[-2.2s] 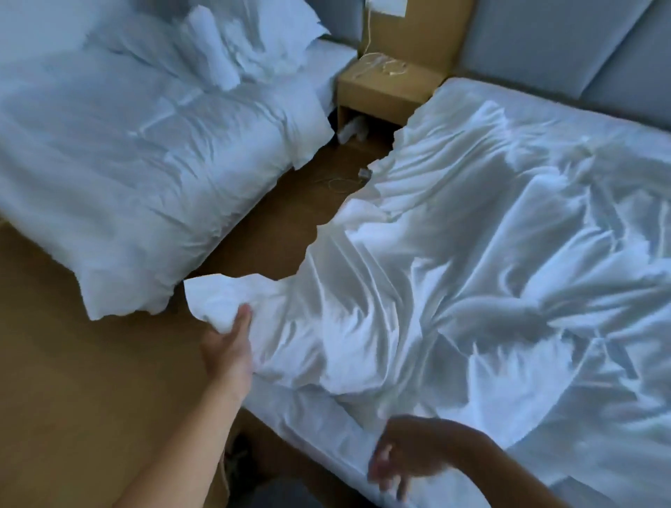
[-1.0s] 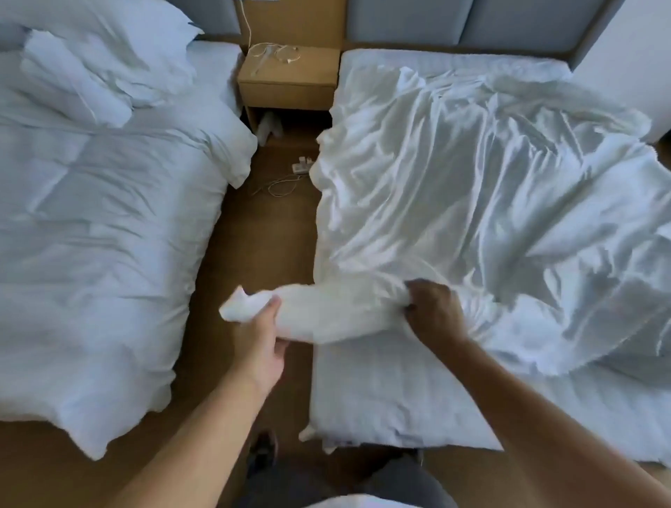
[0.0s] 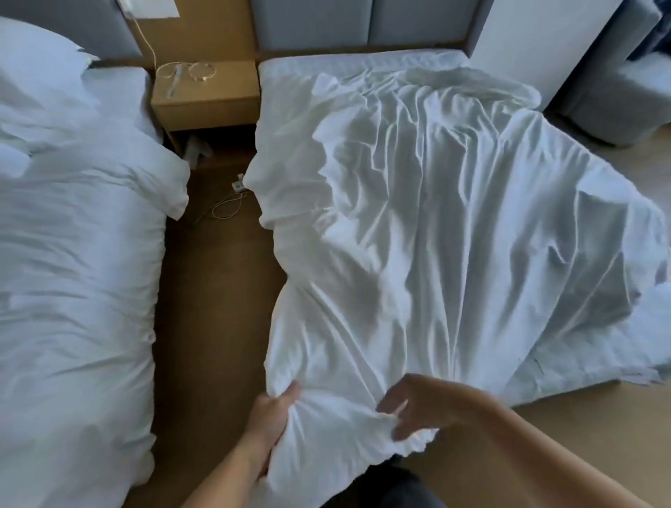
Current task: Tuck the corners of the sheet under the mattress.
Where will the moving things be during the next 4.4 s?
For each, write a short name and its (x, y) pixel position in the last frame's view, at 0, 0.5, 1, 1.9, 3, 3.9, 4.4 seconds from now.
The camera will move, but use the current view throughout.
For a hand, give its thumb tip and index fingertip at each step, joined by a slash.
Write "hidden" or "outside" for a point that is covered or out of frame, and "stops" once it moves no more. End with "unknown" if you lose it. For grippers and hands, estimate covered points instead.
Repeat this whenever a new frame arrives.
white duvet in its cover: (435, 225) (397, 227) (383, 244) (395, 242) (349, 210) (341, 158) (339, 137)
left hand: (305, 390)/(306, 395) (307, 399)/(277, 387) (302, 312)/(288, 301) (284, 332)/(263, 349) (288, 222)/(287, 223) (286, 135)/(280, 132) (275, 104)/(260, 112)
right hand: (393, 424)/(376, 401) (324, 327)/(337, 313) (332, 317)/(345, 302) (314, 311)/(332, 289) (296, 243)/(320, 241) (299, 187)/(308, 188) (298, 162)/(303, 166)

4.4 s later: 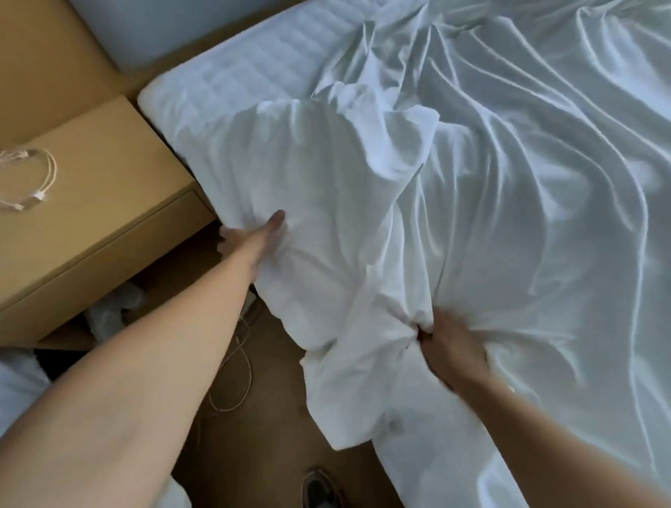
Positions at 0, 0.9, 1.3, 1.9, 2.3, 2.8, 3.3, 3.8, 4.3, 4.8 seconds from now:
white duvet in its cover: (524, 246) (424, 107) (387, 15) (446, 74) (450, 128) (529, 245) (544, 326) (518, 325) (648, 363) outside
left hand: (284, 209)/(239, 230) (285, 146)/(272, 149) outside (262, 112)/(266, 111) (288, 107)/(286, 69) (344, 350)/(387, 319) (315, 395)/(372, 354) (310, 360)/(345, 364) (562, 497)/(522, 432) outside
right hand: (421, 329)/(425, 325) (319, 144)/(348, 154) (324, 9)/(352, 21) (322, 115)/(364, 114) (384, 201)/(437, 216) (426, 415)/(491, 418) outside/(415, 468) (425, 495)/(424, 469) outside outside

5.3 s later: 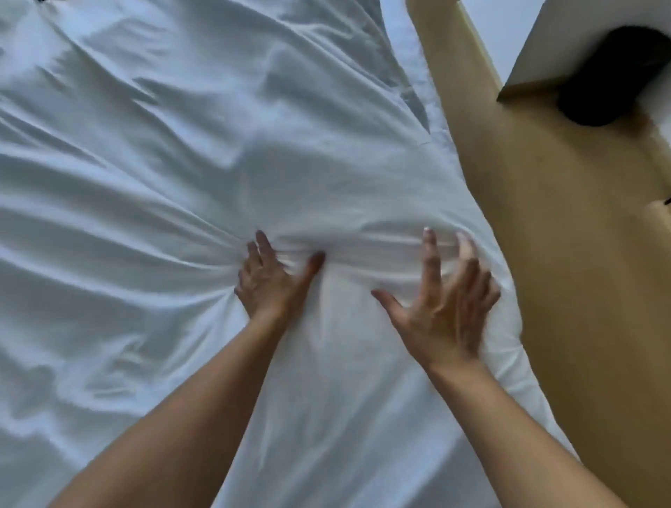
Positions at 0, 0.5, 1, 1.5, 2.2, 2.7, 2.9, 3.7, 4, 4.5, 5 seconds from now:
white duvet in its cover: (210, 199) (208, 155) (227, 107) (248, 110) outside outside outside (143, 110) (108, 54) (83, 22) (148, 102)
left hand: (320, 254)/(257, 233) (329, 208)/(285, 212) (418, 209)/(348, 223) (407, 204)/(355, 209) (418, 112)/(388, 146) outside outside/(10, 18) (305, 160)/(293, 151) (320, 103)/(328, 93) (191, 85)/(225, 118) (237, 156)/(257, 177)
right hand: (377, 287)/(436, 229) (384, 300)/(401, 245) (489, 181)/(467, 212) (344, 46)/(340, 94) outside/(380, 19) outside outside (248, 96)/(277, 119) (244, 57)/(273, 106) (279, 70)/(284, 92) (254, 84)/(268, 139)

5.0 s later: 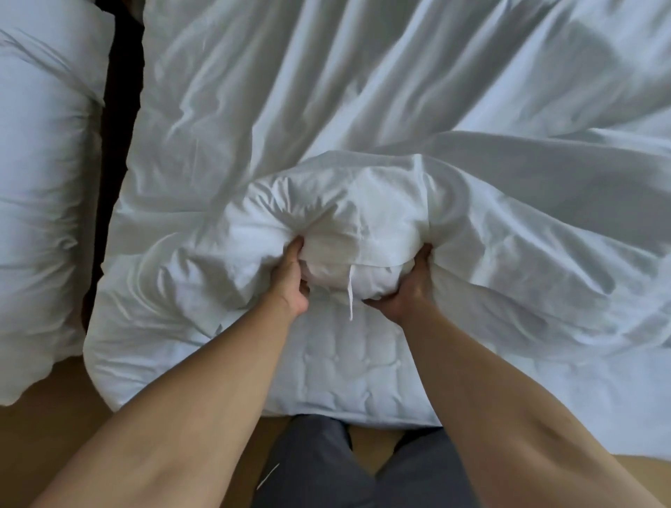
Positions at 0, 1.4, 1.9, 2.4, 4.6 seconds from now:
white duvet in its cover: (388, 141) outside outside (323, 28) (314, 110)
right hand: (427, 242)/(383, 251) outside/(499, 47) (534, 80)/(538, 100) (482, 237)/(496, 235) (539, 375)/(524, 396)

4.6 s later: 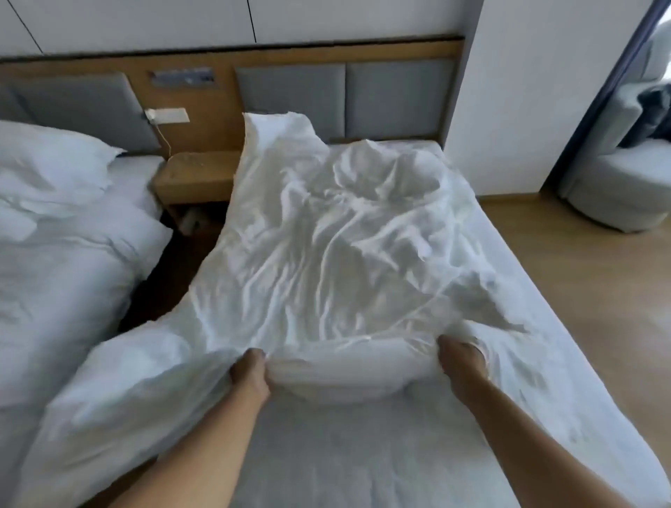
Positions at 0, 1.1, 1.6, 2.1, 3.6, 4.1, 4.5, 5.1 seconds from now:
white duvet in its cover: (351, 262) outside (468, 89) (421, 372) (509, 323) (507, 327) (494, 333) (524, 336)
left hand: (263, 361)/(269, 362) outside outside/(186, 24) outside (523, 418)/(529, 416) (531, 446)/(512, 419) (558, 425)/(526, 394) (591, 391)/(568, 366)

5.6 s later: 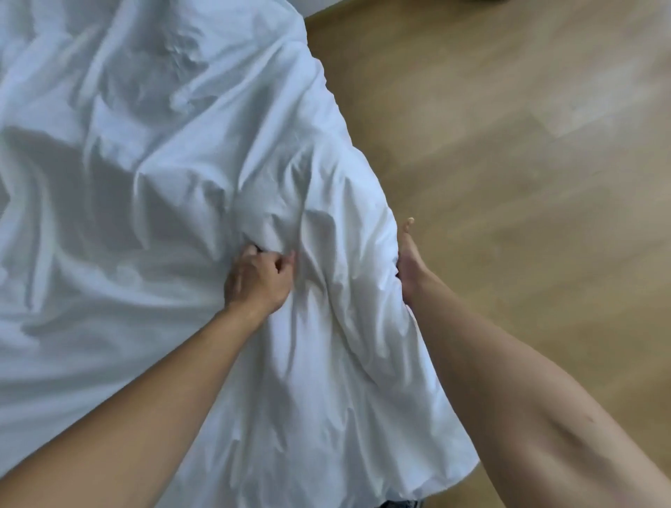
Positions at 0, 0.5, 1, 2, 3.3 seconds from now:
white duvet in its cover: (189, 215) (227, 162) (242, 160) (233, 219) (183, 90)
left hand: (294, 251)/(284, 272) (333, 243)/(327, 217) (339, 208)/(304, 182) (380, 247)/(312, 230) (254, 124)/(217, 140)
right hand: (406, 214)/(364, 237) (405, 261)/(405, 253) (369, 164)/(364, 183) (440, 253)/(446, 260) (255, 110)/(254, 78)

